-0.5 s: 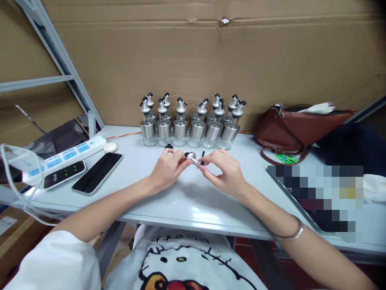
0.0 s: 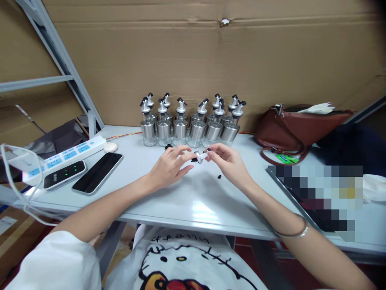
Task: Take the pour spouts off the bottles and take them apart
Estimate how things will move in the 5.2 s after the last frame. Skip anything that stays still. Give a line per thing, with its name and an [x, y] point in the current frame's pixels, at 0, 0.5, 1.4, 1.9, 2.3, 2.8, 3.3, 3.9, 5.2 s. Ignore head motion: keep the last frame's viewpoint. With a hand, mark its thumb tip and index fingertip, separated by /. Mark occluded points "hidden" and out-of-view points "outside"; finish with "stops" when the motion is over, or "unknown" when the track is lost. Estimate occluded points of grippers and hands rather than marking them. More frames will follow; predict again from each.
silver pour spout with black stopper: [197, 158] [193, 162] [188, 159] [193, 162] [195, 162] [195, 162] [195, 163] [196, 163] [202, 162]
black spout lever: [203, 154] [203, 154] [200, 167] [199, 155] [198, 154] [198, 153] [198, 154] [197, 154] [197, 158]
left hand: [192, 165]/[195, 158] [194, 170]/[197, 163] [191, 168]/[194, 159] [197, 174]/[191, 143] [198, 176]/[191, 141] [196, 174]/[198, 146] [195, 174]/[199, 148] [195, 175]/[199, 149] [193, 162]/[195, 156]
right hand: [206, 152]/[206, 154] [205, 154]/[200, 156] [202, 172]/[203, 171] [205, 160]/[204, 162] [203, 157]/[204, 161] [204, 158]/[206, 160] [191, 175]/[195, 158] [194, 171]/[198, 169] [202, 169]/[198, 163]

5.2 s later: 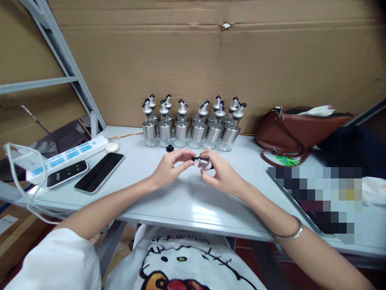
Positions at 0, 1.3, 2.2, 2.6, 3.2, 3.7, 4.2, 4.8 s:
silver pour spout with black stopper: [203, 163] [203, 164] [207, 171] [204, 171] [202, 172] [207, 169] [218, 153] [216, 147]
black spout lever: [198, 159] [198, 160] [201, 167] [200, 170] [199, 172] [201, 166] [213, 148] [215, 140]
left hand: [194, 163]/[196, 157] [193, 166]/[195, 163] [199, 173]/[197, 172] [199, 176]/[200, 174] [198, 177]/[196, 179] [197, 173]/[193, 180] [189, 147]/[192, 143] [198, 99]/[193, 98]
right hand: [203, 170]/[199, 164] [198, 167]/[204, 169] [199, 172]/[204, 167] [204, 165]/[210, 171] [205, 164]/[200, 173] [198, 168]/[191, 168] [215, 154]/[206, 148] [212, 155]/[205, 155]

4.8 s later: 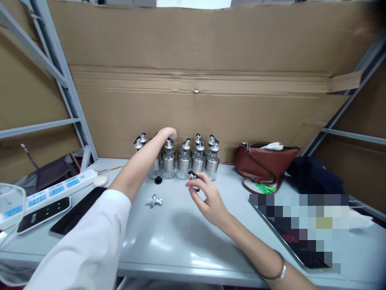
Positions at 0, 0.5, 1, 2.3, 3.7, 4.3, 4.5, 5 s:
silver pour spout with black stopper: [195, 180] [206, 176] [209, 173] [192, 192] [188, 181] [169, 154] [171, 153] [173, 151]
black spout lever: [194, 174] [209, 170] [211, 164] [196, 183] [189, 172] [167, 147] [170, 147] [173, 144]
glass bottle with steel sleeve: hidden [171, 121] [184, 210] [185, 223] [182, 208] [167, 175] [169, 174] [171, 171]
left hand: [183, 137]/[179, 136] [174, 97]/[166, 77] [192, 179]/[187, 166] [193, 209]/[186, 195] [189, 196]/[183, 183] [166, 166]/[167, 159] [167, 166]/[168, 167] [168, 171]/[168, 163]
right hand: [192, 187]/[186, 188] [199, 183]/[194, 174] [207, 183]/[206, 170] [197, 208]/[187, 195] [204, 194]/[209, 171] [206, 188]/[209, 171] [205, 189]/[206, 173] [203, 188]/[200, 176]

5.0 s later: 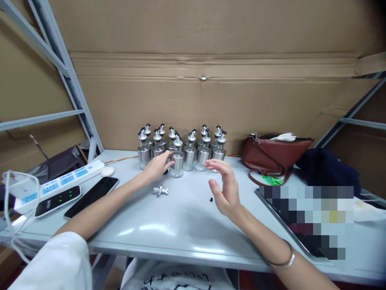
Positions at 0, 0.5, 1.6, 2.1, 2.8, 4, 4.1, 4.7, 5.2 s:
glass bottle with steel sleeve: [177, 162] [176, 159] [173, 155] stops
glass bottle with steel sleeve: [218, 155] [218, 155] [218, 155] [218, 155] [218, 155] [186, 215] [186, 218] [189, 218] [169, 281]
silver pour spout with black stopper: [222, 139] [222, 139] [222, 139] [222, 139] [222, 139] [200, 175] [197, 177] [192, 184] [194, 207]
black spout lever: [224, 132] [224, 132] [224, 132] [224, 132] [224, 132] [200, 163] [196, 167] [190, 176] [196, 193]
left hand: [173, 162]/[174, 154] [172, 162]/[179, 156] [143, 145]/[142, 142] [170, 188]/[175, 180] [167, 204]/[169, 183] [202, 235]/[200, 192] [204, 241]/[204, 211] [201, 242]/[201, 220] [176, 287]/[195, 274]
right hand: [210, 178]/[208, 166] [210, 178]/[207, 167] [210, 150]/[228, 143] [171, 205]/[172, 181] [190, 192]/[189, 174] [187, 177]/[187, 177] [183, 182]/[185, 183] [180, 192]/[204, 190] [178, 220]/[201, 204]

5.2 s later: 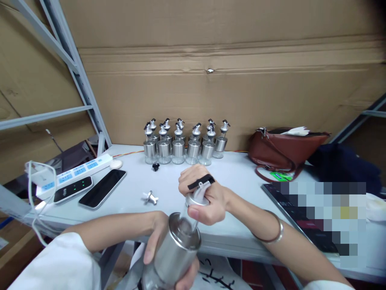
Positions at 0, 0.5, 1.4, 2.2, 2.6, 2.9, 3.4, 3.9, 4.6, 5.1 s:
glass bottle with steel sleeve: [175, 254] [192, 208] [193, 205] [194, 219] [195, 213] [194, 212] [195, 218] [194, 214] [195, 212] [221, 167]
silver pour spout with black stopper: [198, 196] [193, 161] [192, 163] [190, 173] [192, 167] [195, 169] [196, 171] [197, 168] [211, 164] [258, 130]
black spout lever: [201, 182] [193, 152] [192, 158] [190, 169] [192, 159] hidden hidden hidden hidden [261, 126]
left hand: [180, 268]/[199, 259] [193, 239]/[205, 218] [204, 229]/[206, 210] [201, 254]/[207, 228] [201, 244]/[206, 222] [201, 239]/[207, 218] [199, 246]/[207, 228] [199, 242]/[207, 220] [198, 237]/[207, 218] [204, 222]/[212, 205]
right hand: [183, 206]/[206, 193] [180, 167]/[206, 169] [169, 165]/[181, 166] [175, 171]/[184, 176] [172, 165]/[186, 174] [184, 152]/[195, 169] [182, 150]/[194, 173] [199, 134]/[199, 160] [196, 182]/[194, 179] [230, 136]/[236, 145]

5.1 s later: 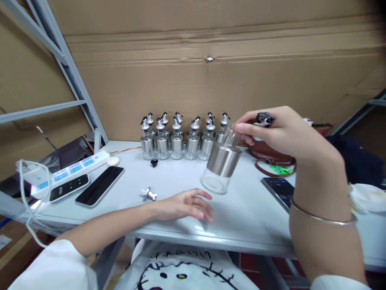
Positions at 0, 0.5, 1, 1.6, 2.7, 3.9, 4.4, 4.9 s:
glass bottle with steel sleeve: [222, 163] [225, 148] [220, 148] stops
silver pour spout with black stopper: [262, 121] [235, 129] [233, 123] [196, 184] [191, 190] [188, 201] [192, 195] [191, 191]
black spout lever: [264, 117] hidden hidden [198, 176] [190, 182] hidden hidden [216, 171]
left hand: [203, 219]/[212, 201] [203, 212]/[211, 206] [204, 211]/[209, 204] [203, 198]/[200, 197] [201, 202]/[193, 200] [200, 215]/[195, 211] [201, 200]/[201, 195] [201, 200]/[197, 188]
right hand: [230, 129]/[237, 139] [230, 130]/[231, 132] [225, 124]/[228, 122] [184, 188]/[190, 182] [188, 192]/[184, 177] [190, 186]/[196, 192] [210, 164]/[212, 169] [222, 169]/[219, 171]

